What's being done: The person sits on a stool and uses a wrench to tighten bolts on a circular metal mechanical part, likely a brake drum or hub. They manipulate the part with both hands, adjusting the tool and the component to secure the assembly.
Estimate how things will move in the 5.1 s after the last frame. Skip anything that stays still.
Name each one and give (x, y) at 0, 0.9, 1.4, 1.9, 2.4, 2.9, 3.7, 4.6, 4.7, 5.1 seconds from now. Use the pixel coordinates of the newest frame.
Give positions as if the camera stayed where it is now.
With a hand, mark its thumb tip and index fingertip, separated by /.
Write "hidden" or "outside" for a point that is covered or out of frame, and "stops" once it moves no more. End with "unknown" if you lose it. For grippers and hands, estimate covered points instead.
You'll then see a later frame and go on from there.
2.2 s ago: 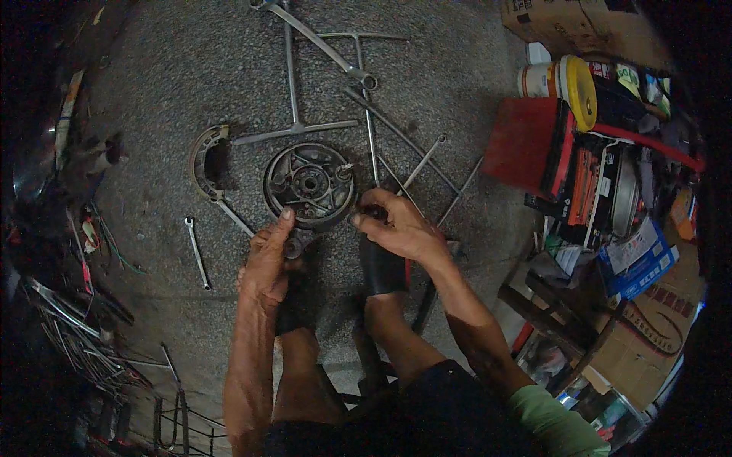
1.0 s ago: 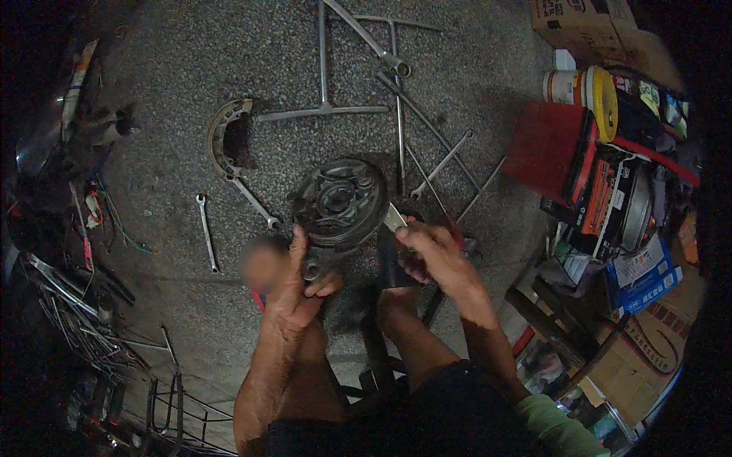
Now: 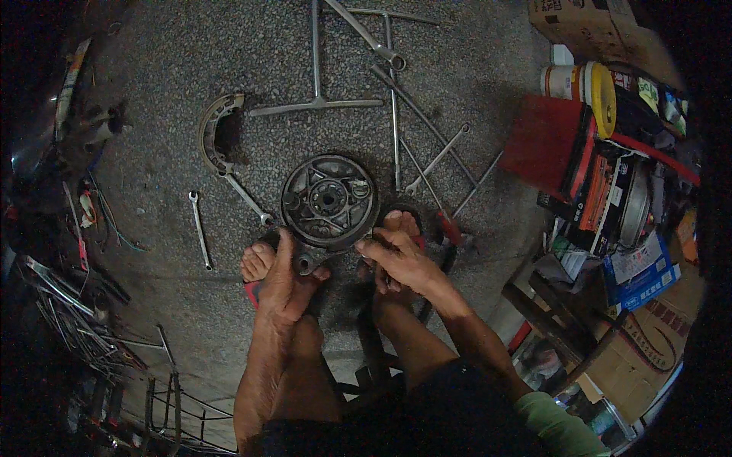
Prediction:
round metal drum brake plate with lever arm: (329, 201) (293, 218) (290, 223) (308, 229) (307, 193) (306, 201) (312, 212) (325, 198) (324, 200) (338, 209)
silver combination wrench: (438, 159) (438, 159) (438, 159) (438, 159) (438, 159) (438, 159) (438, 159) (385, 247) (380, 247) (374, 260)
left hand: (287, 231)/(299, 230) (292, 257)/(264, 217) (295, 265)/(264, 224) (259, 259)/(268, 241) (268, 240)/(276, 221) (250, 236)/(255, 222) (291, 246)/(267, 223) (312, 234)/(280, 216) (307, 242)/(279, 227) (331, 259)/(311, 251)
right hand: (361, 251)/(372, 241) (319, 304)/(344, 286) (311, 319)/(337, 294) (320, 325)/(329, 306) (363, 244)/(370, 230) (362, 237)/(367, 237) (433, 166)/(440, 168) (391, 246)/(388, 235) (384, 247)/(380, 236) (382, 262)/(377, 248)

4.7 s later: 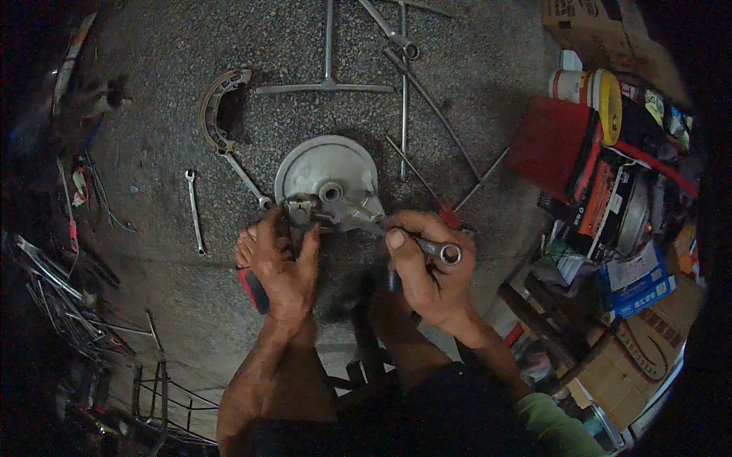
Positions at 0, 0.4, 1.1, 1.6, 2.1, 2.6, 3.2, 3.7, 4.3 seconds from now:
round metal drum brake plate with lever arm: (328, 185) (339, 198) (343, 196) (337, 197) (341, 195) stops
silver combination wrench: (390, 234) (382, 249) (385, 254) (368, 270) (364, 262) (414, 248) (397, 241) (395, 244) (382, 239)
left hand: (308, 228)/(279, 210) (331, 248)/(311, 239) (319, 238)/(302, 223) (314, 233)/(302, 227) (314, 235)/(303, 229) (319, 247)/(304, 226) (316, 245)/(294, 229) (304, 237)/(293, 224) (301, 235)/(294, 227)
right hand: (393, 236)/(388, 224) (389, 251)/(384, 236) (389, 266)/(380, 253) (376, 296)/(368, 272) (379, 293)/(370, 273) (416, 269)/(416, 249) (405, 239)/(394, 226) (395, 246)/(389, 234) (382, 241)/(376, 232)

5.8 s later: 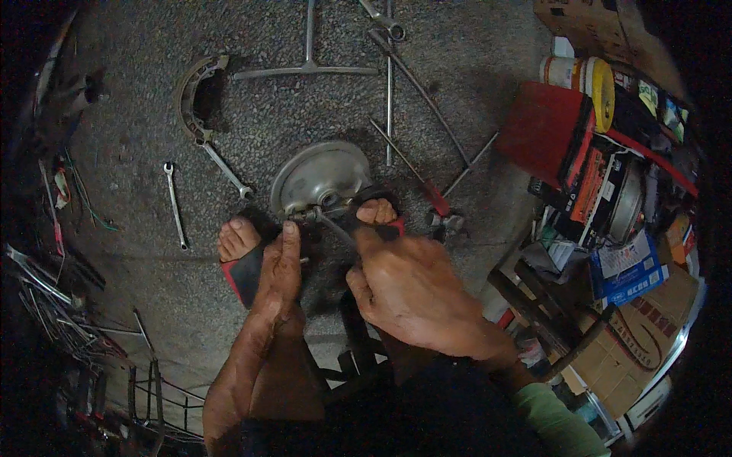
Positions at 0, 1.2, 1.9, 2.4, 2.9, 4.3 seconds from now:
silver combination wrench: (228, 169) (228, 169) (223, 166) (203, 169) (197, 237) (287, 230)
left hand: (287, 222)/(313, 232) (288, 219)/(314, 227) (235, 168)/(214, 163) (213, 185)/(196, 182) (201, 235)/(195, 226) (288, 246)/(279, 215)
right hand: (358, 276)/(366, 242) (348, 262)/(357, 291) (342, 258)/(357, 238) stops

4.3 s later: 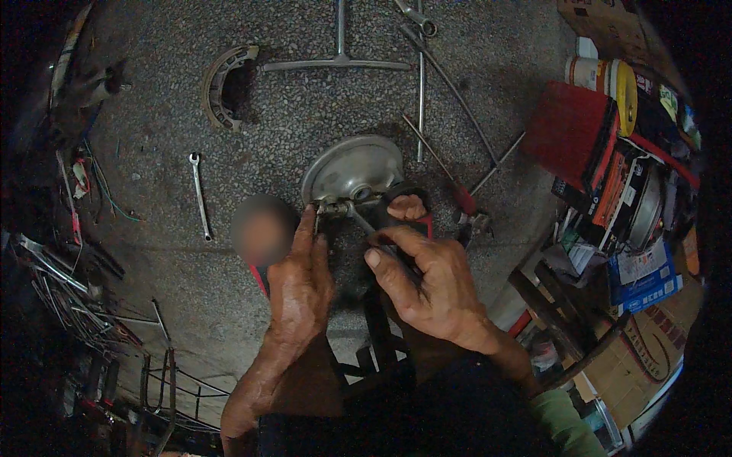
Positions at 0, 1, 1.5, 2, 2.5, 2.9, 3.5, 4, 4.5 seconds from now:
silver combination wrench: (377, 238) (378, 237) (370, 239) (388, 253) (376, 247) (380, 263) (359, 257) (368, 250) (374, 257)
left hand: (317, 240)/(308, 209) (309, 246)/(309, 224) (327, 238)/(316, 210) (331, 244)/(314, 207) (348, 238)/(322, 221) (352, 223)/(329, 216) (356, 214)/(339, 209) (343, 225)/(330, 217) (338, 234)/(328, 237)
right hand: (375, 252)/(383, 235) (374, 254)/(383, 240) (377, 265)/(368, 247) (399, 267)/(380, 242) (374, 254)/(368, 280) (358, 294)/(368, 297) (340, 298)/(371, 286) (365, 295)/(378, 279) (359, 298)/(367, 283)

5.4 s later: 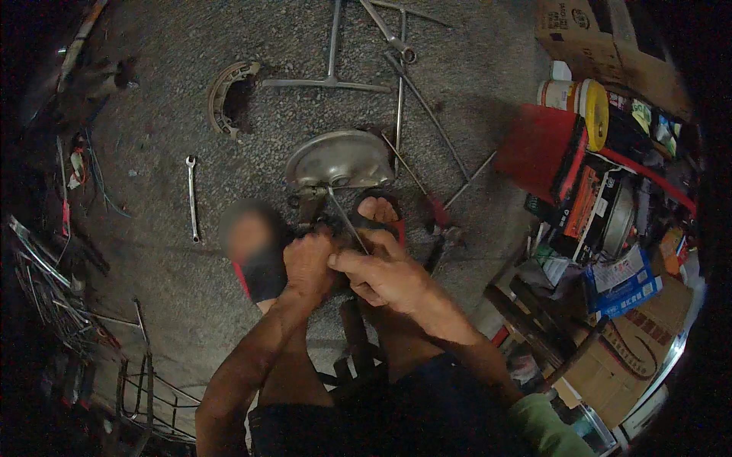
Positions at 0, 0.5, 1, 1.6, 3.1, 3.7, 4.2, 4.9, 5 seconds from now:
round metal drum brake plate with lever arm: (339, 162) (341, 163) (340, 163) (340, 162) (340, 162) (328, 161) (325, 170) stops
silver combination wrench: (355, 232) (356, 231) (355, 230) (357, 232) (351, 229) (330, 218) (329, 230) (341, 229) (340, 229)
left hand: (333, 256)/(323, 244) (349, 256)/(340, 241) (336, 260)/(331, 244) (277, 227)/(269, 193) (314, 216)/(302, 210) (297, 197)/(290, 207) (299, 211)/(295, 217) (307, 222)/(295, 207) (306, 222)/(294, 207)
right hand: (332, 258)/(346, 266) (336, 250)/(337, 254) (335, 255)/(333, 256) (332, 256)/(333, 258) (329, 256)/(332, 258) (316, 251)/(330, 252) (318, 249)/(314, 265) (351, 249)/(355, 247) (349, 251)/(353, 248)

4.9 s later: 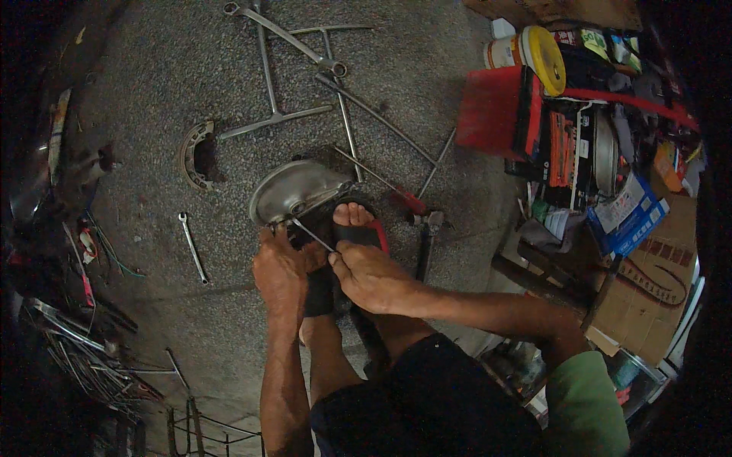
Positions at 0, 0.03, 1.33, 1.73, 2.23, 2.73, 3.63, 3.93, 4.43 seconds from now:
silver combination wrench: (321, 242) (321, 242) (314, 242) (312, 243) (315, 242) (314, 252) (305, 254) (303, 247) (323, 252)
left hand: (293, 244)/(281, 233) (293, 243)/(280, 234) (297, 236)/(284, 235) (300, 239)/(285, 227) (305, 243)/(290, 229) (290, 227)/(282, 242) (295, 242)/(283, 231) (297, 228)/(286, 233) (288, 223)/(281, 240)
right hand: (333, 257)/(339, 255) (332, 259)/(339, 256) (311, 272)/(316, 262) (314, 275)/(318, 256) (332, 273)/(336, 260) (339, 284)/(340, 273) (325, 286)/(326, 271) (325, 267)/(326, 260) (330, 290)/(331, 280)

